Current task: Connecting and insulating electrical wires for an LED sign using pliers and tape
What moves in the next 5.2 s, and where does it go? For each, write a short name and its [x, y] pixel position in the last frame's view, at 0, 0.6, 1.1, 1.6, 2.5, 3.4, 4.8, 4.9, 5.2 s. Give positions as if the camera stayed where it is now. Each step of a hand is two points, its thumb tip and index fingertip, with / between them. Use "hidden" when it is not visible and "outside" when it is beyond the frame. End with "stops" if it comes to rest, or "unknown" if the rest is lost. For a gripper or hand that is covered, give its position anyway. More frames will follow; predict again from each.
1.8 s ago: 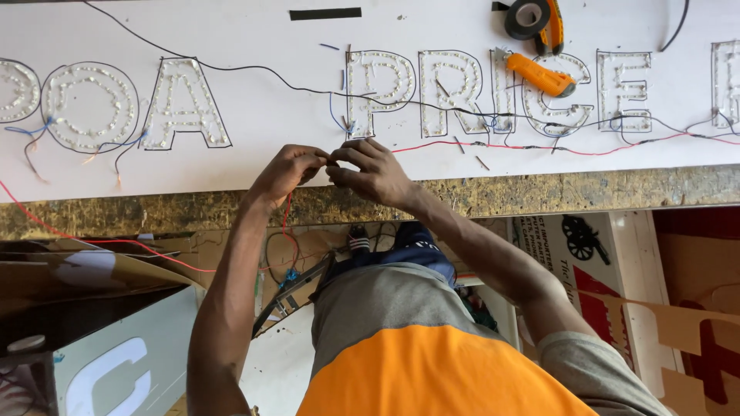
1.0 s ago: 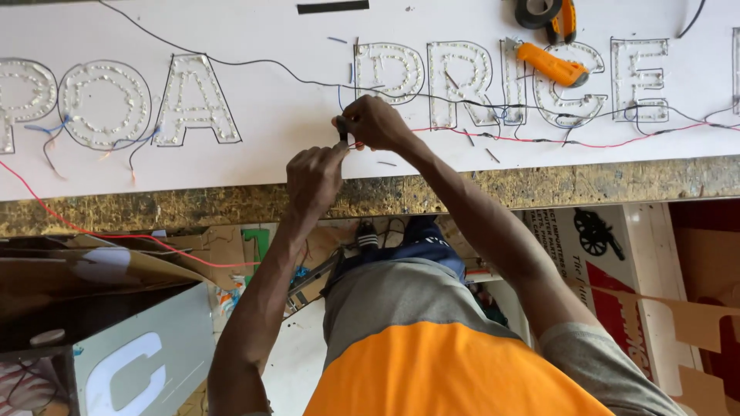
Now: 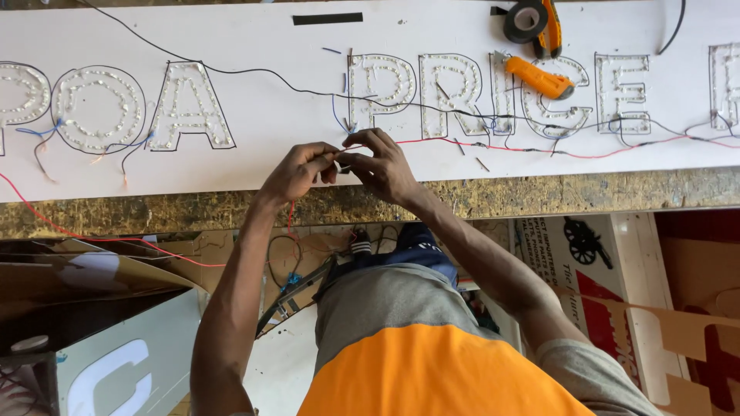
black electrical tape strip: [343, 165] [324, 143] [322, 144] [338, 158] [331, 135] [346, 163] [336, 158] [344, 161] [340, 152]
long red wire: [338, 154] [322, 158] [330, 157] [325, 155] [329, 149] [329, 154] [325, 159] [328, 155] [332, 150]
left hand: [331, 155]/[346, 161] [320, 164]/[329, 159] [331, 159]/[336, 158] [330, 151]/[341, 158] [326, 157]/[334, 153] [337, 155]/[335, 166] [334, 154]/[338, 158] [334, 160]/[339, 157] [332, 144]/[335, 141]
right hand: [346, 160]/[337, 158] [330, 142]/[323, 141] [330, 127]/[330, 115] [337, 155]/[333, 146] [335, 130]/[328, 131] [336, 149]/[321, 119] [341, 152]/[337, 151] [341, 148]/[338, 147] [342, 147]/[336, 144]

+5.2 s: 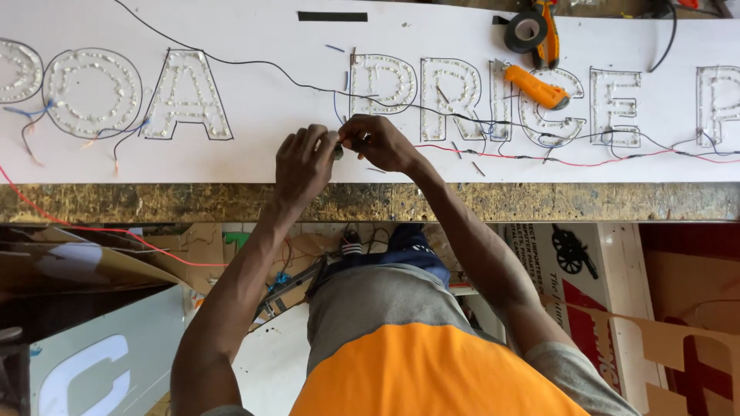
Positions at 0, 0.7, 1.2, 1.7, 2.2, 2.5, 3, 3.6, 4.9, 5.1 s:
black electrical tape strip: [339, 149] [327, 137] [336, 151] [338, 150] [331, 156] stops
long red wire: [331, 147] [324, 150] [325, 152] [330, 153] [324, 160] [329, 156] [321, 161] [322, 155] [329, 155] [327, 159]
left hand: [332, 141]/[334, 138] [329, 137]/[329, 144] [317, 150]/[330, 135] [327, 152]/[333, 151] [325, 147]/[310, 132] [331, 154]/[330, 153] [320, 164]/[321, 160] [323, 143]/[322, 147] [325, 148]/[326, 154] [323, 155]/[317, 141]
right hand: [342, 145]/[336, 140] [336, 148]/[336, 145] [338, 151]/[339, 158] [341, 151]/[339, 157] [336, 159]/[336, 161] [339, 154]/[343, 160] [336, 155]/[335, 158] [336, 156]/[337, 162] stops

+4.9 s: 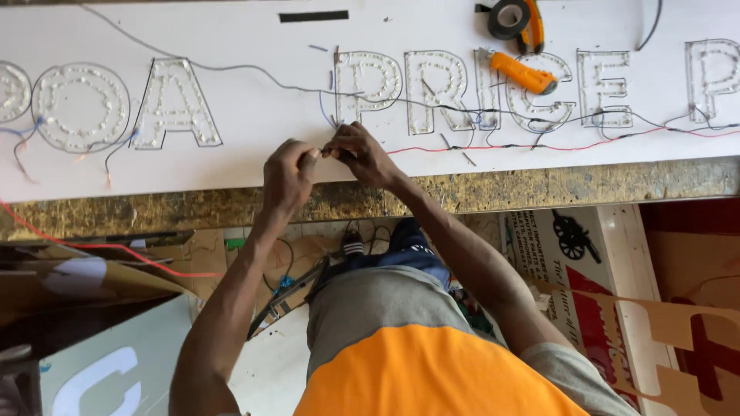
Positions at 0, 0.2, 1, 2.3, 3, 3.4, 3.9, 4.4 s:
black electrical tape strip: [326, 153] [324, 156] [325, 164] stops
black electrical tape strip: [313, 16] [313, 16] [313, 16] outside [309, 74] [361, 87] [340, 122] [332, 124]
long red wire: [318, 155] [316, 159] [318, 167] [314, 179] stops
long thin black wire: [319, 90] [319, 90] [319, 90] [319, 90] [319, 90] [319, 90] [318, 102] [318, 107]
left hand: [313, 148]/[315, 155] [312, 155]/[304, 142] [320, 166]/[316, 177] [295, 36]/[300, 18] [297, 75]/[301, 98] [321, 88]/[307, 55] [318, 106]/[313, 101] [318, 107]/[317, 107]
right hand: [330, 154]/[330, 157] [328, 155]/[330, 159] [329, 164]/[328, 165] [345, 5]/outside [311, 85]/[306, 94] [365, 82]/[362, 87] [333, 113]/[332, 117] [326, 113]/[324, 112]

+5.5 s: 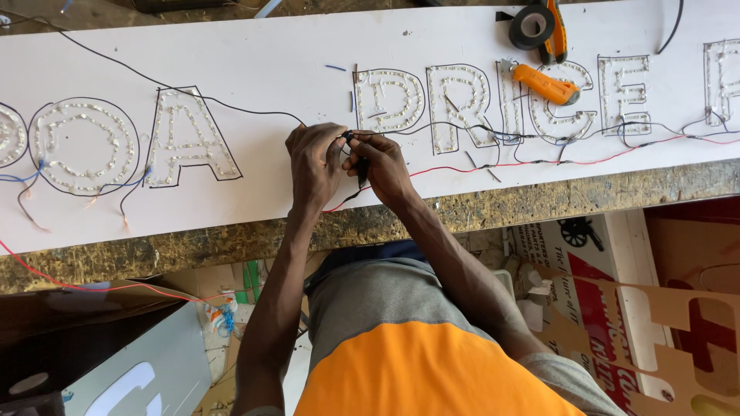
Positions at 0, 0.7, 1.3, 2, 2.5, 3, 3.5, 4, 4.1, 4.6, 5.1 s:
black electrical tape strip: [357, 156] [353, 146] [346, 124] [354, 137] [352, 142] [358, 140] [354, 134] [357, 133] [359, 133] [370, 131] [370, 140]
long thin black wire: [340, 135] [342, 138] [340, 138] [347, 137] [346, 137] [346, 129] [343, 124] [344, 123] stops
left hand: [343, 136]/[345, 127] [336, 136]/[351, 135] [348, 142]/[345, 136] [350, 138]/[349, 136] [347, 139]/[354, 138] [345, 127]/[349, 134] [348, 122]/[355, 129] [343, 126]/[351, 131] stops
right hand: [351, 142]/[347, 138] [349, 137]/[351, 153] [337, 104]/[339, 112] [372, 100]/[363, 80] [363, 146]/[342, 95] [372, 145]/[361, 111] [359, 145]/[366, 131] [367, 136]/[371, 139] [369, 137]/[372, 141] [392, 131]/[388, 136] [400, 173]/[394, 183]

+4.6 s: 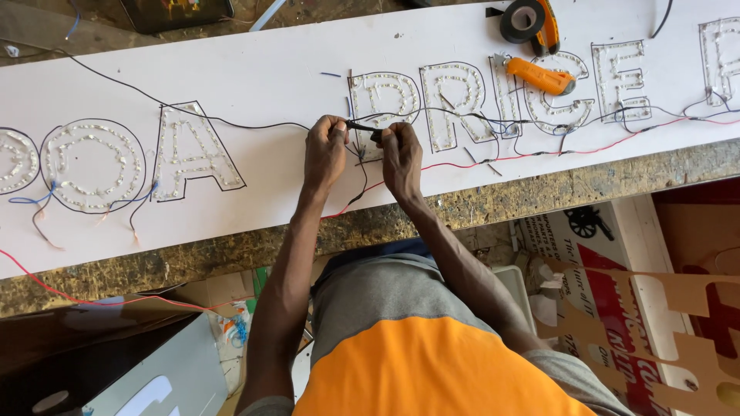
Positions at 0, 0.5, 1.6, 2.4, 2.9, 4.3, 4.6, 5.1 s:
black electrical tape strip: [367, 131] [367, 139] [351, 130] [360, 110] [360, 120] [364, 109] [364, 103] [362, 137]
left hand: [341, 124]/[349, 128] [336, 123]/[345, 127] [345, 129]/[352, 132] [355, 134]/[362, 126] [354, 124]/[360, 124] [355, 129]/[366, 132] [358, 127]/[356, 98] [342, 133]/[350, 132]
right hand: [389, 129]/[385, 135] [399, 170]/[393, 180] [347, 123]/[351, 128] [364, 103]/[362, 106] [365, 105]/[370, 85] [365, 95]/[357, 97] [362, 95]/[361, 99] [358, 112]/[356, 72]

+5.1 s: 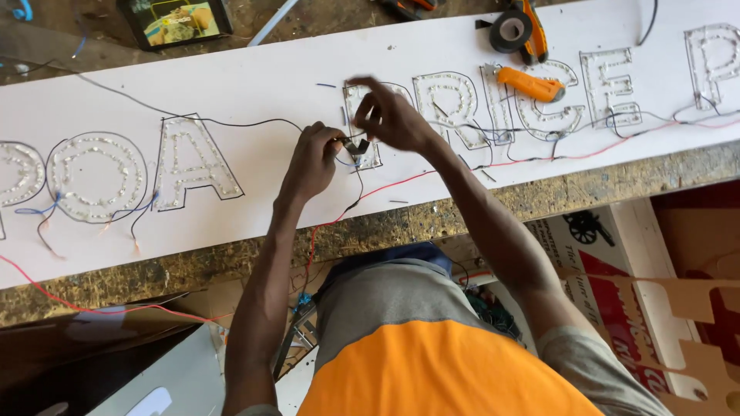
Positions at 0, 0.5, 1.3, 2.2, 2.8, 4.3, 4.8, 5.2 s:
black electrical tape strip: [356, 147] [346, 154] [352, 140] [346, 122] [350, 146] [338, 144] [331, 133] [343, 142]
left hand: [336, 144]/[344, 143] [343, 146]/[347, 139] [349, 145]/[353, 138] [350, 141]/[349, 142] [354, 159]/[353, 160] [338, 134]/[340, 137] [326, 123]/[332, 124] [337, 151]/[336, 118]
right hand: [350, 123]/[348, 85] [343, 149]/[339, 150] [354, 110]/[362, 91] [347, 119]/[347, 122] [352, 143]/[349, 146] [360, 153]/[356, 153] [340, 140]/[346, 144] [351, 141]/[354, 143]

